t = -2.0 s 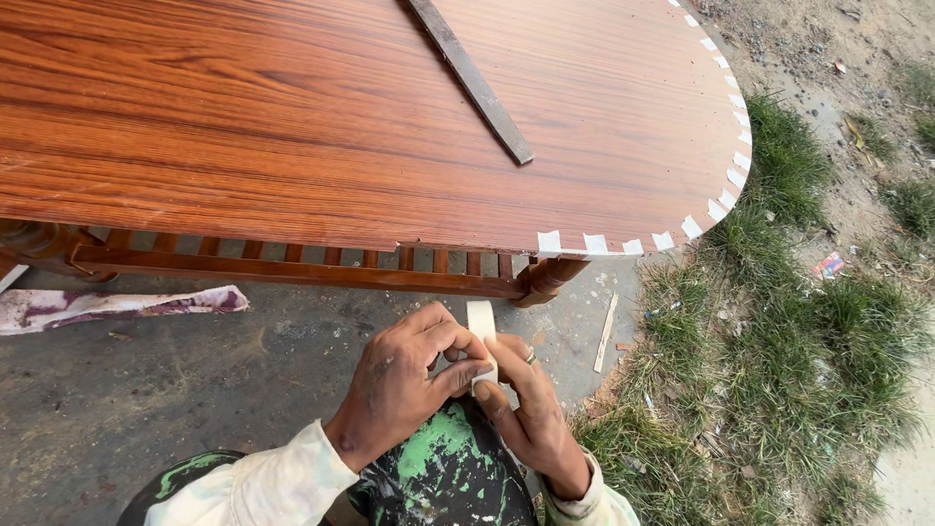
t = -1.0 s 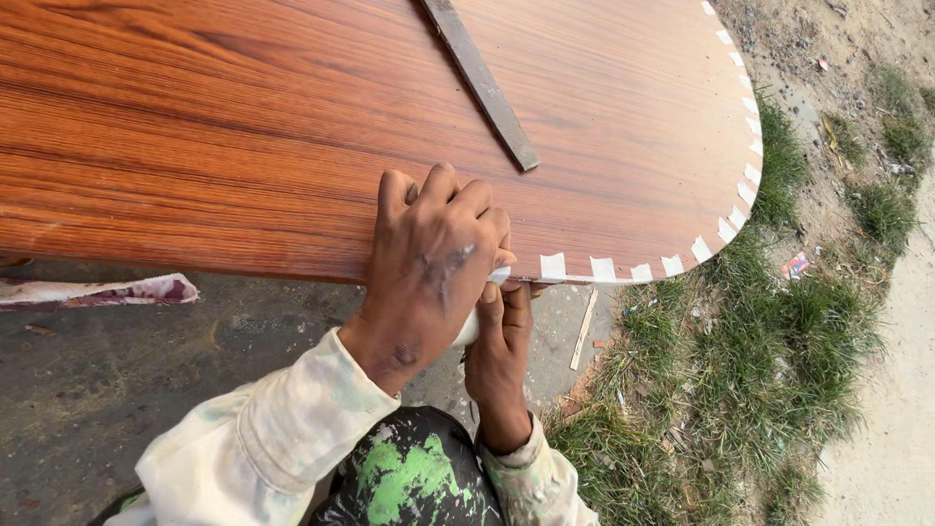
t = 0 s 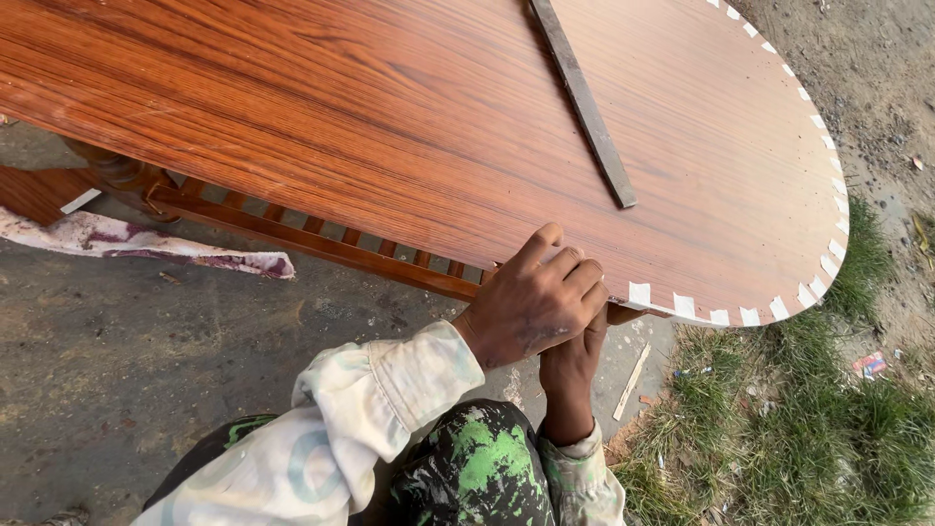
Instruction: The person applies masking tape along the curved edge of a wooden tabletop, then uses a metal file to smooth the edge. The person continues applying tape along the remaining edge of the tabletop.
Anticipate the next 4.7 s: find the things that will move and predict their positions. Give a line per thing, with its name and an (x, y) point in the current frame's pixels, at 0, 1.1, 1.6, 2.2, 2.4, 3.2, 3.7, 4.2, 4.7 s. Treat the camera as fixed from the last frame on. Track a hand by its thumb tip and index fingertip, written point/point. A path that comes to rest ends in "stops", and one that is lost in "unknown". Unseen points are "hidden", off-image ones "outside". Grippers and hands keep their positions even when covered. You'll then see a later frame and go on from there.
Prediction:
roll of masking tape: hidden (730, 289) (709, 208) stops
metal file with black and yellow handle: (574, 80) (574, 80) (574, 80) (574, 80) (574, 80) (574, 80) (574, 80) (485, 47) outside
left hand: (588, 295)/(580, 290) (586, 298)/(553, 239) (459, 234)/(443, 180) (430, 100)/(408, 68) (481, 42)/(448, 9) (469, 117)/(440, 70) (474, 123)/(440, 77) (464, 100)/(438, 55) (461, 109)/(435, 53)
right hand: (575, 307)/(577, 286) (719, 309)/(745, 275) (736, 135)/(742, 111) (659, 56)/(689, 33) (593, 81)/(624, 50) (546, 23)/outside (506, 91)/(525, 56) (467, 62)/(493, 53) outside

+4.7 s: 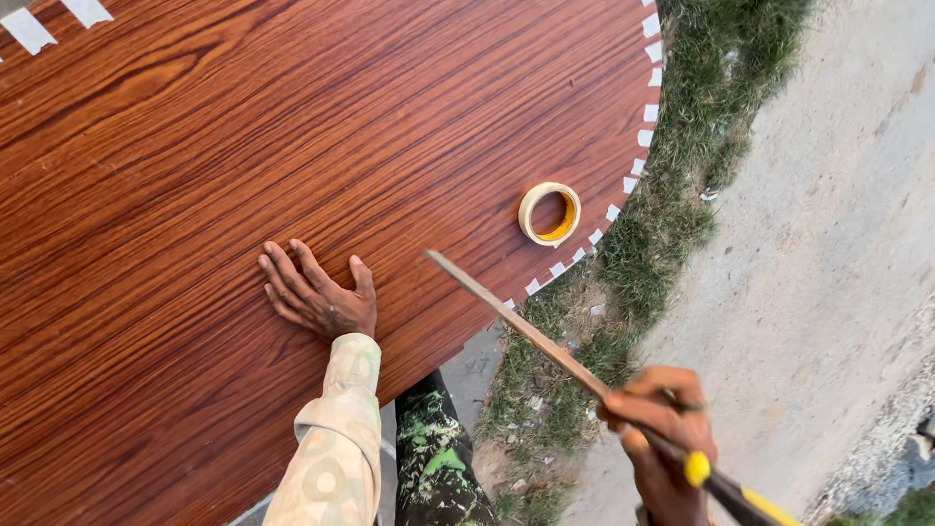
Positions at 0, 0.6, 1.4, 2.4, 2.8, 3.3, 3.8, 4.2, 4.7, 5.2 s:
metal file with black and yellow handle: (592, 384) (545, 485) (451, 427) (448, 435) (396, 415) (427, 424) (402, 392) (413, 446) (339, 433) (357, 452)
left hand: (351, 252)/(293, 236) (359, 319)/(269, 234) (350, 324)/(265, 238) (352, 331)/(265, 250) (355, 331)/(264, 249) (342, 326)/(257, 242) (325, 314)/(247, 228) (324, 308)/(244, 218) (331, 311)/(252, 222) (337, 318)/(255, 229)
right hand: (612, 424)/(616, 403) (542, 508)/(518, 501) (450, 445)/(448, 416) (439, 470)/(442, 443) (392, 418)/(398, 398) (409, 451)/(417, 426) (379, 407)/(389, 388) (372, 491)/(385, 455) (329, 436)/(339, 411) (329, 480)/(342, 448)

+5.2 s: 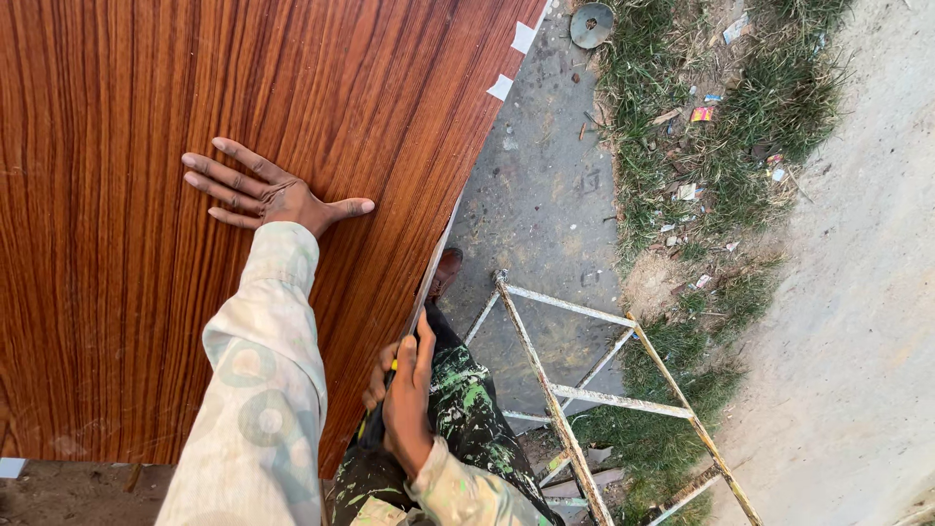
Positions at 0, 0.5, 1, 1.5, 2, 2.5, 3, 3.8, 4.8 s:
metal file with black and yellow handle: (418, 310) (438, 314) (399, 363) (402, 334) (400, 363) (392, 334) (376, 371) (366, 393) (369, 365)
left hand: (361, 191)/(210, 142) (365, 186)/(212, 136) (365, 243)/(266, 148) (335, 341)/(283, 242) (334, 338)/(280, 240) (333, 336)/(275, 237) (332, 336)/(274, 238) (332, 340)/(276, 244) (315, 337)/(249, 240)
right hand: (409, 341)/(419, 309) (426, 353)/(438, 322) (395, 385)/(407, 349) (395, 350)/(407, 322) (389, 399)/(404, 366) (382, 358)/(394, 332) (364, 400)/(375, 370) (348, 429)/(363, 398) (361, 387)/(368, 364)

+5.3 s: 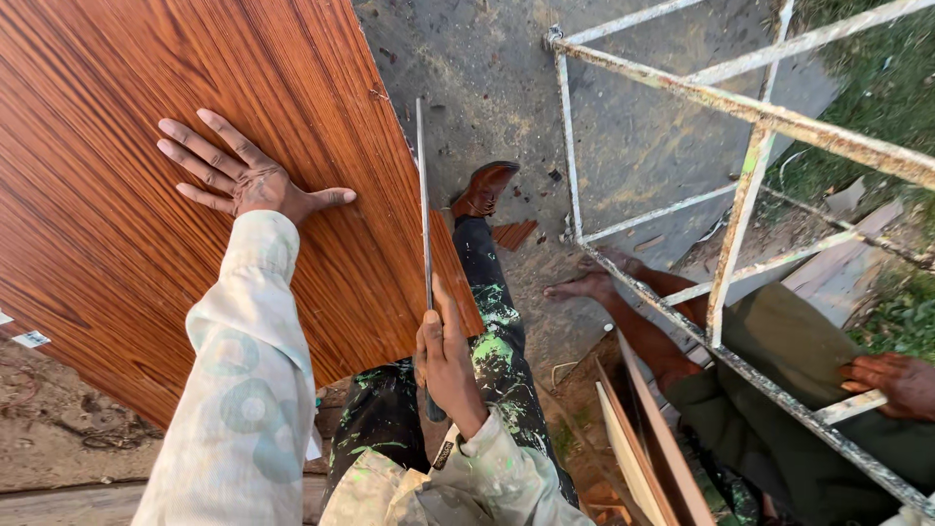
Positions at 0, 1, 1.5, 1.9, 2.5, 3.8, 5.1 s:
metal file with black and yellow handle: (427, 256) (443, 255) (424, 249) (429, 231) (422, 201) (422, 286) (428, 307)
left hand: (349, 189)/(193, 117) (400, 268)/(403, 177) (381, 246)/(401, 176) (387, 256)/(398, 175) (398, 221)/(405, 165) (385, 248)/(412, 204) (383, 249)/(415, 205)
right hand: (429, 315)/(431, 277) (452, 318)/(449, 278) (425, 297)/(426, 266) (430, 264)/(429, 233) (421, 228)/(423, 202) (421, 332)/(418, 304) (427, 357)/(429, 324)

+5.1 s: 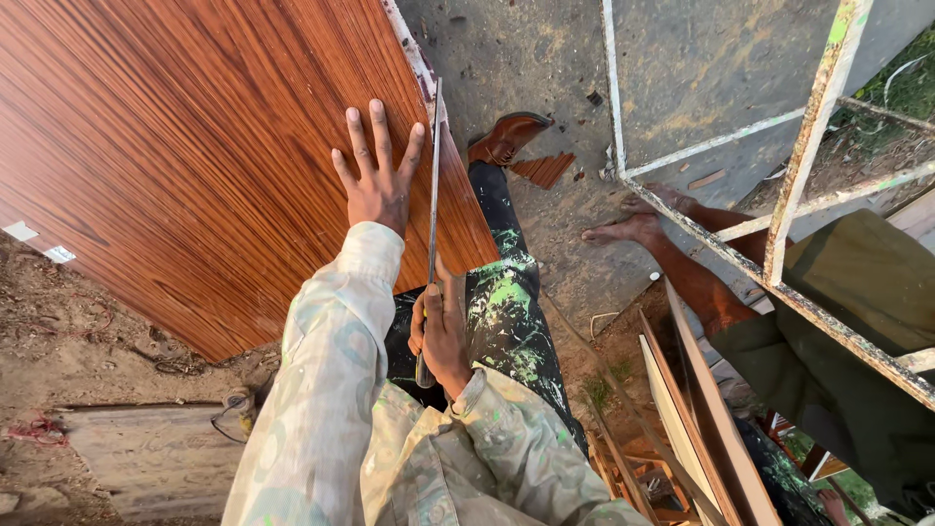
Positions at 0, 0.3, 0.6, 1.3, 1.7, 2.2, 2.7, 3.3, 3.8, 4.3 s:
metal file with black and yellow handle: (434, 234) (435, 227) (432, 218) (442, 228) (439, 257) (427, 255) (450, 237) (422, 228) (437, 218) (416, 272)
left hand: (391, 176)/(420, 123) (398, 177)/(424, 120) (398, 172)/(425, 117) (398, 221)/(418, 176) (392, 218)/(420, 176) (396, 222)/(418, 179) (383, 218)/(416, 174) (393, 206)/(414, 163) (384, 227)/(411, 168) (389, 238)/(412, 170)
right hand: (432, 286)/(437, 253) (435, 268)/(436, 241) (429, 256)/(432, 230) (451, 306)/(444, 267) (441, 308)/(441, 276) (428, 296)/(428, 268) (437, 302)/(440, 269) (421, 257)/(420, 229) (430, 262)/(431, 231) (412, 328)/(412, 292)

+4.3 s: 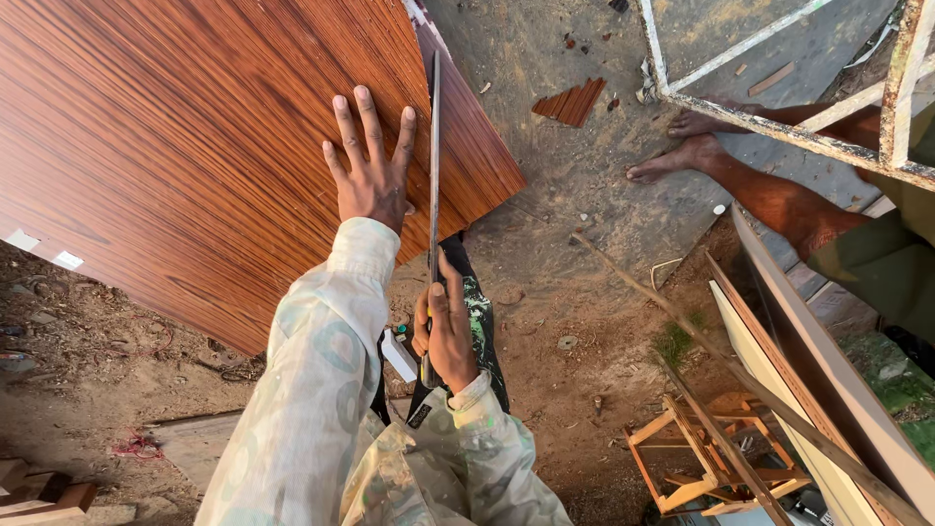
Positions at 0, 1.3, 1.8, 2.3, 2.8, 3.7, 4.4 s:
metal file with black and yellow handle: (434, 222) (452, 215) (425, 210) (422, 211) (431, 202) (410, 241) (414, 225)
left hand: (404, 197)/(411, 107) (393, 157)/(411, 95) (384, 188)/(421, 155) stops
right hand: (438, 285)/(434, 248) (453, 271)/(453, 233) (418, 278)/(422, 242) (415, 243)/(418, 213) (427, 240)/(430, 211) (401, 290)/(403, 260) (407, 265)/(408, 235)

